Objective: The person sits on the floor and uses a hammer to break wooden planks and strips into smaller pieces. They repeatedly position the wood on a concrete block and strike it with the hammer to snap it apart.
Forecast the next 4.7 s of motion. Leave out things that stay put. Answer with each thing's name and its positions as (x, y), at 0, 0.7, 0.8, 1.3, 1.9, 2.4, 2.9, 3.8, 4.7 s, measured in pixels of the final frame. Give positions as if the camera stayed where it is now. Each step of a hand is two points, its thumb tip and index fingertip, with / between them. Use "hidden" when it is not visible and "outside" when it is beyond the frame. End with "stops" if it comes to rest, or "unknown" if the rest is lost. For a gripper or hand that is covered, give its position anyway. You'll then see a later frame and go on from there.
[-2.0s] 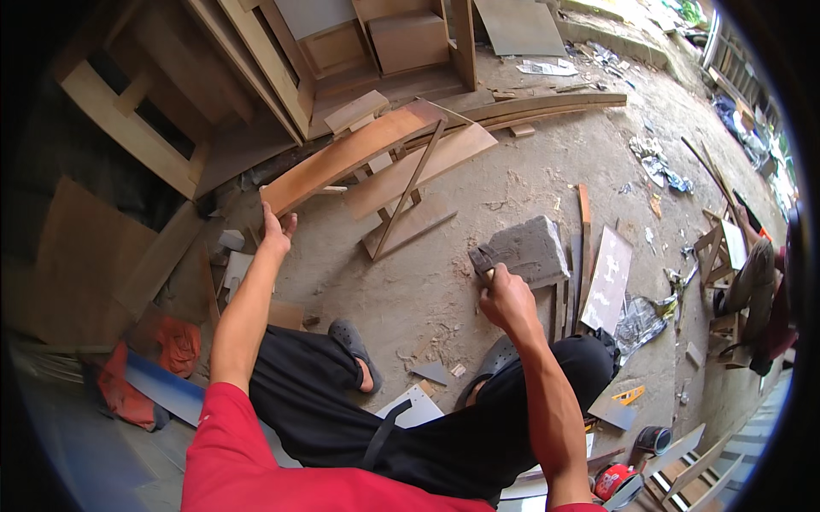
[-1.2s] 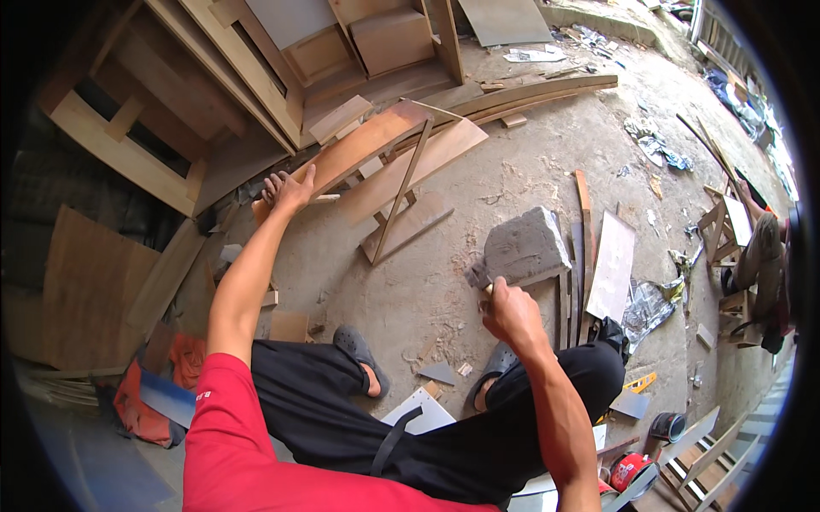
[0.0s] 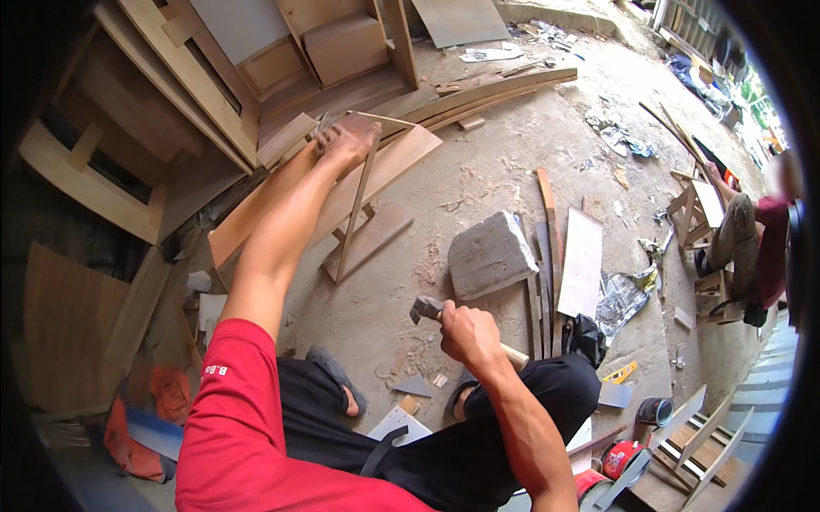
wooden shelf assembly with orange board: (307, 173) (323, 176) (323, 176) (323, 176) (302, 183) (292, 185) (301, 181) (178, 253) (203, 215)
claw hammer with wooden handle: (448, 317) (438, 322) (442, 324) (438, 333) (438, 332) (437, 324) (461, 341) (430, 323) (445, 325)
left hand: (379, 128)/(331, 124) (379, 125)/(360, 109) (372, 141)/(346, 129) (350, 227)/(341, 213) (348, 252)/(342, 235) (265, 223)/(283, 234) (271, 189)/(285, 187) (173, 254)/(178, 246) (192, 222)/(201, 217)
right hand: (452, 325)/(455, 322) (439, 323)/(441, 321) (444, 327)/(445, 324) (441, 337)/(442, 334) (443, 336)/(444, 331) (441, 332)/(443, 326) (466, 348)/(464, 346) (436, 334)/(436, 325) (446, 338)/(450, 327)

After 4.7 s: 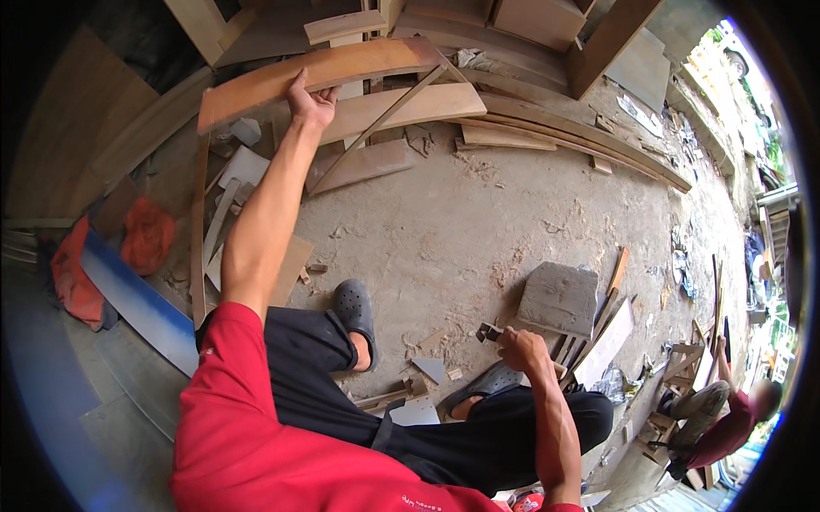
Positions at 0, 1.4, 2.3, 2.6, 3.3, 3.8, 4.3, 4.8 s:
wooden shelf assembly with orange board: (327, 69) (282, 105) (313, 96) (284, 132) (64, 149) outside outside outside
claw hammer with wooden handle: (506, 339) (492, 321) (509, 340) hidden hidden hidden hidden hidden
left hand: (305, 68)/(316, 68) (300, 102)/(304, 104) (287, 93)/(295, 99) (277, 143)/(291, 142) (86, 238)/(132, 225) (144, 27)/(167, 21) (195, 5)/(206, 10) outside
right hand: (502, 353)/(508, 343) (494, 330)/(494, 321) (512, 351)/(518, 349) (466, 214)/(462, 226) outside/(279, 63) outside outside outside

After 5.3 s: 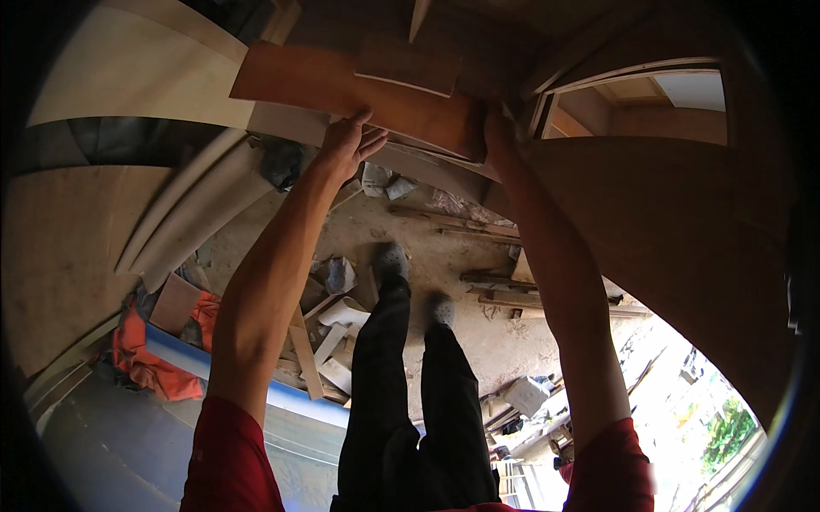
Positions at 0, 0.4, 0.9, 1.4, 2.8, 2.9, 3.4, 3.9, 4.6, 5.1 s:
left hand: (371, 108)/(372, 113) (372, 118)/(376, 128) (424, 340)/(426, 353) (494, 453)/(490, 453) (558, 475)/(550, 476) (555, 470)/(550, 469) (514, 473)/(508, 473) (505, 431)/(500, 427) (497, 436)/(502, 427) (497, 437)/(502, 427)
right hand: (493, 97)/(486, 108) (493, 115)/(484, 121) (463, 328)/(454, 325) (542, 447)/(535, 441) (534, 485)/(523, 487) (534, 478)/(525, 479) (512, 467)/(509, 465) (523, 418)/(526, 415) (526, 393)/(531, 389) (508, 399)/(522, 399)

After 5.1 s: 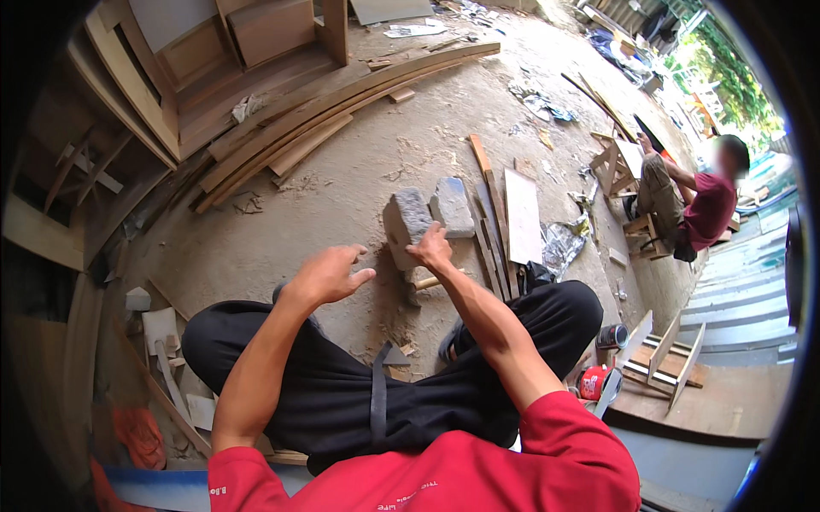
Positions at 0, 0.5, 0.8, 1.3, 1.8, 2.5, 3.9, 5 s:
claw hammer with wooden handle: (427, 284) (427, 284) (427, 284) (427, 284) (427, 284) (427, 284) (416, 292) (526, 303)
flat grey concrete block: (407, 228) (371, 233) (366, 241) (358, 261) (353, 271) (274, 265) (246, 290) (236, 268)
left hand: (370, 272)/(360, 253) (361, 236)/(340, 244) (375, 238)/(366, 256) (358, 254)/(333, 279) (340, 269)/(325, 285) (281, 265)/(247, 259) (217, 274)/(209, 297) (393, 213)/(392, 207)
right hand: (407, 249)/(436, 229) (385, 265)/(398, 234) (381, 275)/(389, 240) (419, 281)/(425, 276) (431, 276)/(427, 260) (423, 277)/(421, 269) (428, 308)/(433, 301) (527, 311)/(534, 307)

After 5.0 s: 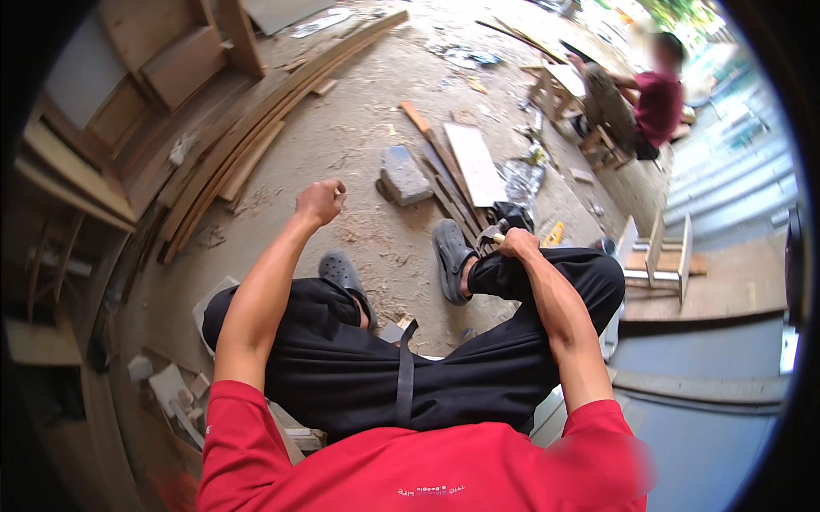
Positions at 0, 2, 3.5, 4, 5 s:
claw hammer with wooden handle: (500, 239) (543, 219) hidden (529, 229) (496, 184)
left hand: (342, 197)/(340, 192) (375, 246)/(370, 235) (262, 275)/(253, 268) (338, 284)/(331, 278) (329, 281)/(323, 273)
right hand: (506, 249)/(511, 244) (524, 245)/(530, 243) (397, 171)/(403, 165) (510, 274)/(524, 274) (506, 206)/(514, 206)

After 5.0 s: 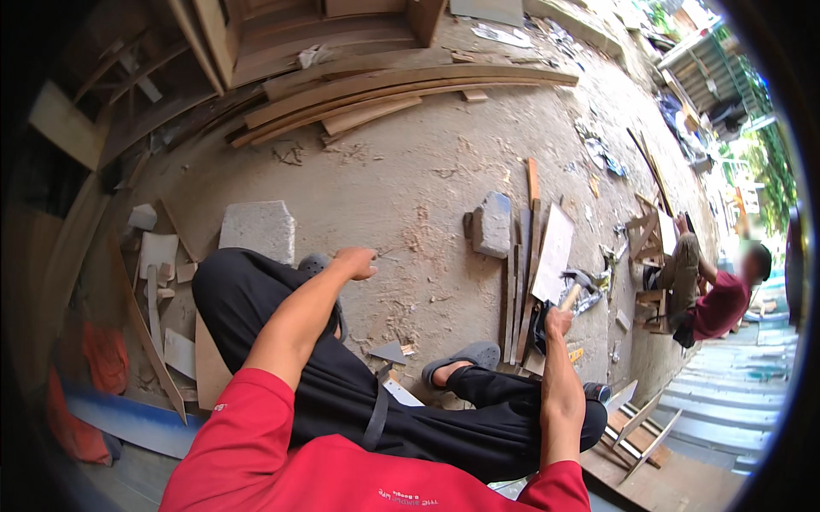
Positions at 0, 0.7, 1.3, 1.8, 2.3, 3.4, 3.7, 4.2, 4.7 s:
claw hammer with wooden handle: (571, 297) (411, 214) (408, 213) (409, 215) (412, 249) (427, 279) (429, 280) (436, 251) (429, 238)
bundle of long wooden planks: (391, 84) (391, 84) (388, 86) (400, 64) (408, 112) (397, 172) (385, 175) (400, 176) (414, 168)
left hand: (374, 272)/(372, 259) (300, 165)/(289, 155) (303, 108)/(280, 97) (320, 70)/(285, 69) (273, 161)/(240, 162) (279, 242)/(261, 236) (329, 205)/(310, 190) (373, 171)/(351, 178) (379, 178)/(354, 184)
right hand: (556, 310)/(562, 314) (418, 227)/(425, 221) (419, 219)/(422, 220) (420, 221)/(421, 224) (417, 264)/(417, 266) (434, 299)/(436, 298) (434, 293)/(442, 290) (432, 259)/(451, 273) (425, 245)/(444, 257)

